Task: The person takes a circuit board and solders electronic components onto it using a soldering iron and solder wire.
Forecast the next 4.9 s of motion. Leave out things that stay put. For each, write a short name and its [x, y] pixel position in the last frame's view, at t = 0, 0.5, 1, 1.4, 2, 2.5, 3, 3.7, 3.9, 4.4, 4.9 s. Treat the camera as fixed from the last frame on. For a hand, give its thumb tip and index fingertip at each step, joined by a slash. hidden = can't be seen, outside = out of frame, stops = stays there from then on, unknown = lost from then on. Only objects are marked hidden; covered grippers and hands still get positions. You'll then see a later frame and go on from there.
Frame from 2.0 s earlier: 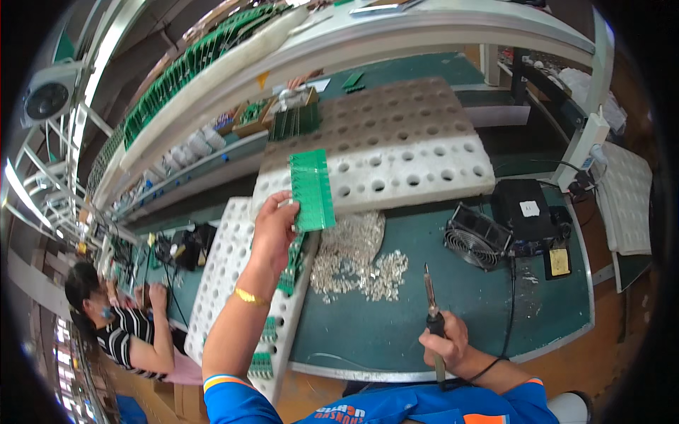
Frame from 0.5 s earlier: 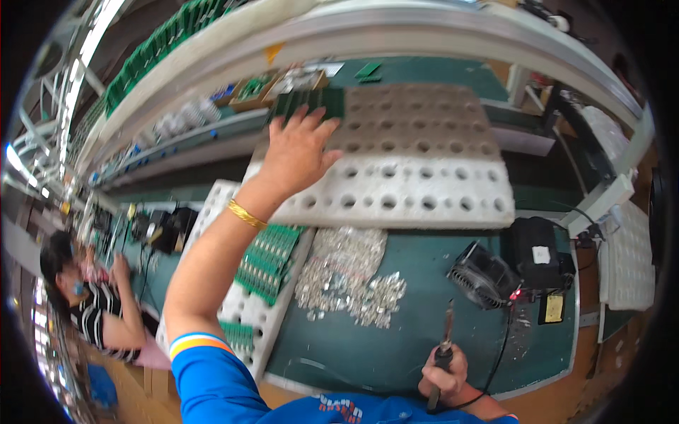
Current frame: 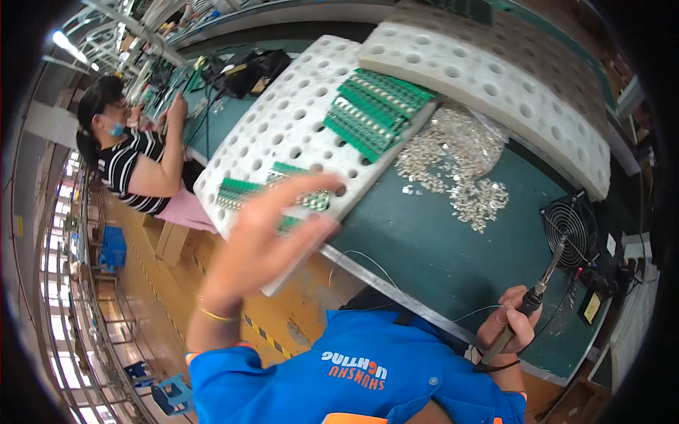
green circuit board panel: [240, 194] [240, 194] [240, 194] [240, 194] [234, 195] [234, 193] [211, 191] [447, 302] [447, 298] [465, 274] [481, 268]
soldering iron: [529, 303] [491, 317] [463, 298] [464, 305] [477, 307] [485, 307] [487, 314] [505, 313] [505, 296] [507, 280] [511, 274]
solder wire: [373, 263] [358, 299] [229, 257] [229, 247] [228, 243] [224, 245] [216, 247] [396, 365] [398, 364] [387, 335] [375, 305]
left hand: [328, 225]/[333, 181] [433, 341]/[425, 338] [191, 208]/[200, 212] [222, 192]/[214, 197] [216, 188]/[205, 194] [205, 181]/[197, 190] [167, 184]/[169, 180] [400, 332]/[424, 333] [410, 332]/[429, 339] [438, 320]/[424, 308] [455, 316]/[464, 294]
right hand: [502, 304]/[506, 311] [456, 339]/[468, 335] [441, 310]/[444, 313] [434, 314]/[441, 315] [450, 313]/[458, 314] [460, 314]/[463, 317] [465, 321]/[467, 323] [474, 322]/[493, 319] [465, 313]/[494, 297] [471, 295]/[499, 280] [484, 289]/[504, 274]

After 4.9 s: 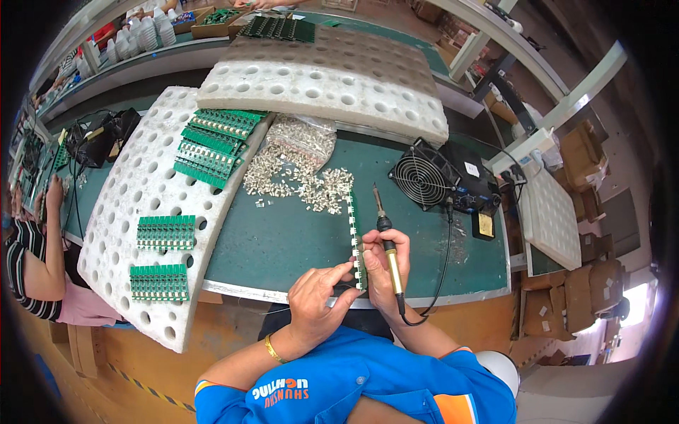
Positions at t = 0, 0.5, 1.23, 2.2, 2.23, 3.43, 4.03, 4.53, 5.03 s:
solder wire: [278, 311] [281, 309] hidden [277, 307] [277, 307] [276, 306] [278, 307] [306, 305] [334, 302]

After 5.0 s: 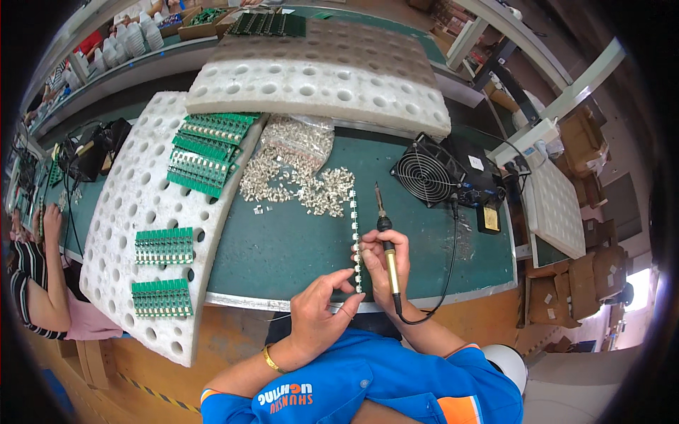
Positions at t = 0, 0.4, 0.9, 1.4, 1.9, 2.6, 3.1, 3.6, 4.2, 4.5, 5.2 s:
green circuit board panel: [355, 241] [354, 245] [341, 255] [328, 267] [327, 263] [328, 257] stops
soldering iron: [385, 230] [384, 232] [381, 237] [358, 256] [364, 259] [357, 267] [372, 246] [357, 254] [351, 255] [350, 254] [345, 259]
solder wire: [339, 308] [281, 318] [322, 314] [309, 317] [293, 318] [333, 294] [283, 256] [291, 245] stops
left hand: [359, 295]/[350, 269] [357, 298]/[349, 271] [340, 315]/[331, 286] [322, 322]/[314, 293] [307, 319]/[298, 295] [329, 295]/[333, 296] [279, 267]/[276, 269] [277, 259]/[277, 254] [282, 263]/[283, 255] stops
right hand: [365, 252]/[378, 235] [365, 253]/[375, 237] [362, 259]/[372, 243] [349, 277]/[351, 263] [347, 284]/[353, 270] [335, 292]/[350, 280] [379, 276]/[372, 251] [356, 264]/[357, 253] [351, 264]/[351, 252] [351, 264]/[350, 253] [343, 269]/[349, 256]

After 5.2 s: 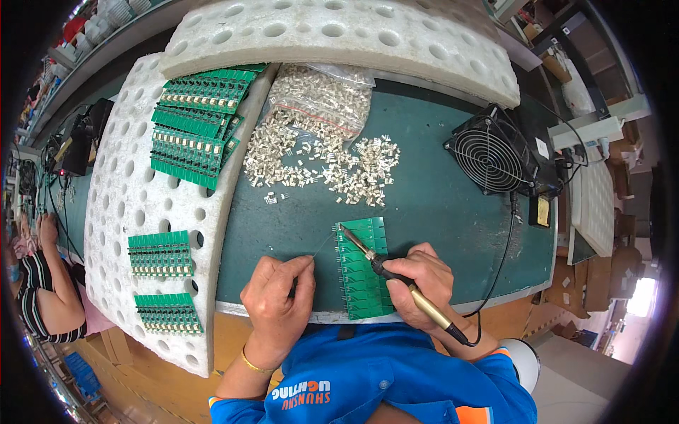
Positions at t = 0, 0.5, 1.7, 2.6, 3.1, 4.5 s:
soldering iron: [385, 268] [381, 278] [387, 283] [389, 272] [389, 277] [385, 293]
right hand: [382, 281]/[390, 265] [371, 299]/[382, 277] [384, 299]/[392, 281] [391, 283]/[393, 271] [390, 286]/[394, 274] [374, 319]/[388, 293]

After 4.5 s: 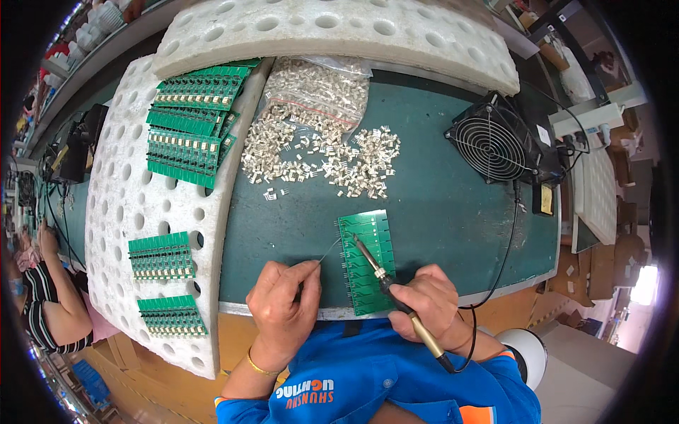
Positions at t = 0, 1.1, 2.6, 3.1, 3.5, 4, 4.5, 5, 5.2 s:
soldering iron: [390, 287] [398, 273] [389, 292] [384, 296] [396, 297] [393, 287] [400, 294] [395, 293] [395, 291]
solder wire: [327, 252] [330, 258] [333, 258] [333, 259] [331, 262] [330, 264] stops
left hand: [313, 270]/[314, 266] [318, 270]/[320, 265] [322, 271]/[324, 266] [322, 271]/[324, 266] [318, 275]/[319, 272] [319, 276]/[317, 275] [321, 278]/[320, 280] [324, 278]/[323, 277] [325, 275]/[324, 275]
right hand: [380, 313]/[393, 287] [401, 284]/[403, 272] [381, 311]/[393, 291] [373, 318]/[387, 296] [387, 316]/[401, 297] [388, 302]/[399, 283] [397, 309]/[409, 290] [393, 309]/[402, 290] [395, 303]/[402, 286]

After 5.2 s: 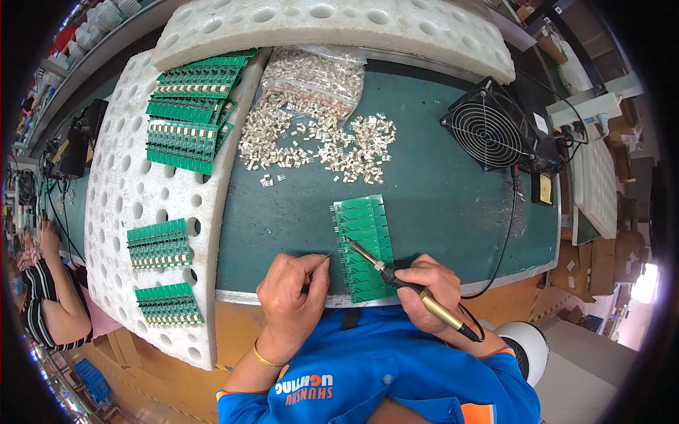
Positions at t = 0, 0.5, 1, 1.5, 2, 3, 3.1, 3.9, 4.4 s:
soldering iron: [394, 278] [397, 271] [400, 266] [394, 275] [388, 287] [381, 293] [381, 293] [393, 291] [395, 294]
right hand: [393, 291]/[401, 273] [400, 282]/[404, 268] [403, 274]/[406, 263] [396, 288]/[402, 270] [382, 309]/[394, 285] [367, 326]/[385, 295] [366, 326]/[384, 295] [379, 321]/[399, 293] [392, 308]/[402, 293]

